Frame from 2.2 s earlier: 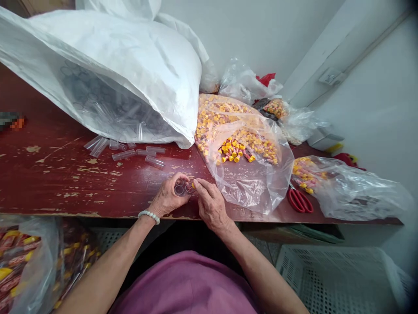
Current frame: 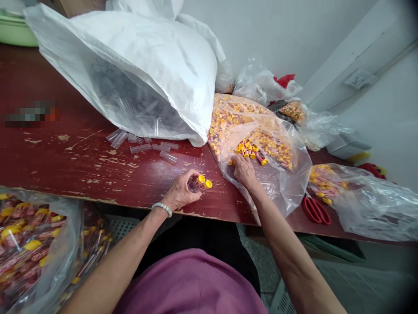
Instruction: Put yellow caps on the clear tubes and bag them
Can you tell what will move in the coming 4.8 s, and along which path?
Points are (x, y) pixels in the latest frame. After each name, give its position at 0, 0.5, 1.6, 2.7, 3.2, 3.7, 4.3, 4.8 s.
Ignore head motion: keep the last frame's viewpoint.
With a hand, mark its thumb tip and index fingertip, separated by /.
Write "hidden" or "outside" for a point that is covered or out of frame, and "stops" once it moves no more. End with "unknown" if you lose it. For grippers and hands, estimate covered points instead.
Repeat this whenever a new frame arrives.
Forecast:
yellow cap: (232, 162) (230, 166) (201, 186) hidden (202, 185) hidden hidden hidden
right hand: (239, 163)/(232, 159) (229, 169)/(232, 160) (231, 161)/(231, 158) (196, 188)/(190, 183) (242, 154)/(243, 156) (202, 189)/(195, 183) (194, 195)/(191, 186) (188, 201)/(191, 177)

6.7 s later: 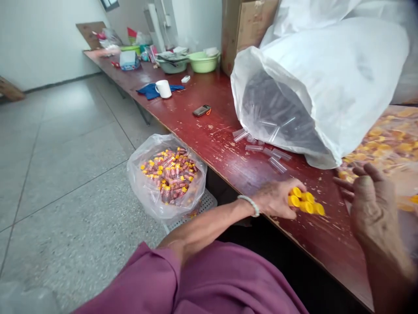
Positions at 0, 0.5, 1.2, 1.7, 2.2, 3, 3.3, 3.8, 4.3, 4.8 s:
bunch of clear plastic tubes: (303, 203) (161, 176) hidden hidden hidden hidden hidden hidden hidden hidden
bunch of clear plastic tubes: hidden hidden (255, 147) (255, 147) (254, 161) (249, 171) (254, 169) (265, 171) (271, 174) (270, 175)
left hand: (290, 211)/(303, 193) (166, 177)/(165, 170) (217, 153)/(218, 140) (234, 142)/(238, 132) (249, 160)/(250, 155) (254, 173)/(259, 173) (250, 168)/(253, 162) (256, 173)/(261, 167) (266, 177)/(266, 161) (266, 175)/(268, 161)

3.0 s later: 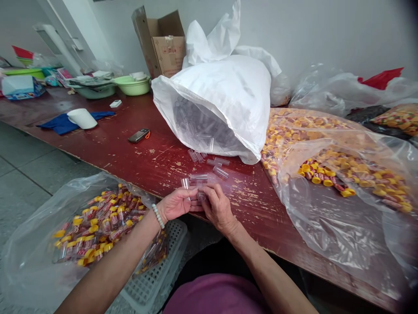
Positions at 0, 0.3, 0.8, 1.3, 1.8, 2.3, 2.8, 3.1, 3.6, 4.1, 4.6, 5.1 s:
bunch of clear plastic tubes: (195, 190) (199, 186) (211, 183) (214, 186) (213, 187) (211, 187) (202, 180) (201, 180) (217, 187) (221, 187) (225, 191) (228, 191)
yellow cap: hidden hidden hidden hidden hidden hidden hidden hidden hidden (343, 185) (314, 197) (249, 193)
left hand: (199, 191)/(204, 189) (194, 187)/(196, 180) (203, 189)/(206, 181) (209, 192)/(207, 175) (209, 190)/(209, 175) (222, 196)/(215, 177) (212, 187)/(204, 175) (213, 186)/(204, 175) (230, 193)/(222, 181) (235, 195)/(228, 183) (239, 200)/(232, 187) (239, 201)/(234, 188)
right hand: (205, 197)/(199, 189) (217, 194)/(208, 183) (223, 184)/(220, 176) (223, 193)/(222, 184) (225, 195)/(222, 186) (220, 190)/(214, 183) (217, 168)/(216, 166) (214, 178)/(212, 173) (236, 197)/(230, 191) (346, 191)/(341, 184) (316, 196)/(313, 196) (245, 195)/(240, 188)

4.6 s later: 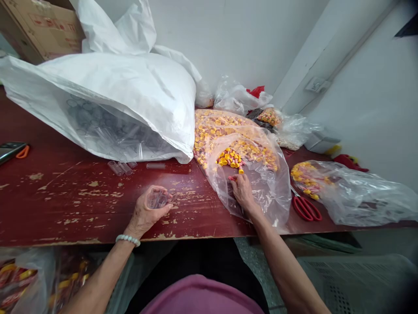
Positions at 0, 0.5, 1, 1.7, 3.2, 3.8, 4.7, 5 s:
yellow cap: (233, 178) (178, 195) (171, 196) (172, 196) (174, 197) (175, 196) (170, 193) (172, 193)
yellow cap: hidden hidden hidden (228, 169) (166, 194) (164, 193) stops
right hand: (233, 178)/(232, 177) (175, 198)/(169, 192) (186, 203)/(171, 196) (225, 172)/(224, 166) (232, 163)/(234, 162) (173, 203)/(158, 191) (238, 168)/(235, 166) (242, 170)/(238, 167)

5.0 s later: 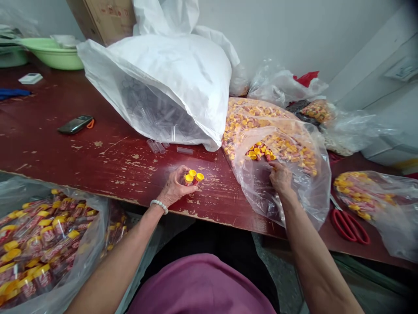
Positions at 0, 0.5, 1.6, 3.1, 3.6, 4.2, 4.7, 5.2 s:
bunch of clear plastic tubes: (190, 178) (189, 180) (193, 178) (185, 176) (180, 186) (172, 200) hidden hidden
right hand: (273, 167)/(269, 163) (192, 160)/(192, 157) (247, 157)/(245, 155) (190, 193)/(189, 159) (186, 207)/(175, 182) (173, 214)/(175, 183) (188, 188)/(185, 171) (188, 160)/(187, 146)

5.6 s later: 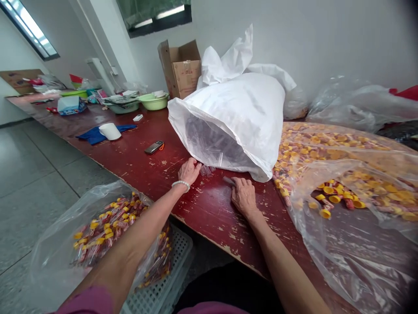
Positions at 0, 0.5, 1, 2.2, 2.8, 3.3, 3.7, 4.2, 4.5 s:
bunch of clear plastic tubes: (204, 169) (203, 169) (208, 169) (190, 176) (195, 176) (189, 175) (206, 183) (230, 195) (231, 195)
left hand: (200, 165)/(197, 163) (201, 172)/(200, 171) (206, 174)/(213, 172) (199, 176)/(194, 172) (201, 180)/(197, 170) (197, 178)/(192, 169) (215, 189)/(210, 176) (237, 203)/(234, 189) (242, 205)/(239, 190)
right hand: (235, 186)/(233, 179) (236, 184)/(236, 178) (236, 183)/(236, 176) (213, 171)/(214, 165) (208, 172)/(209, 167) (212, 180)/(212, 173) (226, 188)/(227, 179) (237, 202)/(237, 190) (340, 203)/(332, 195)

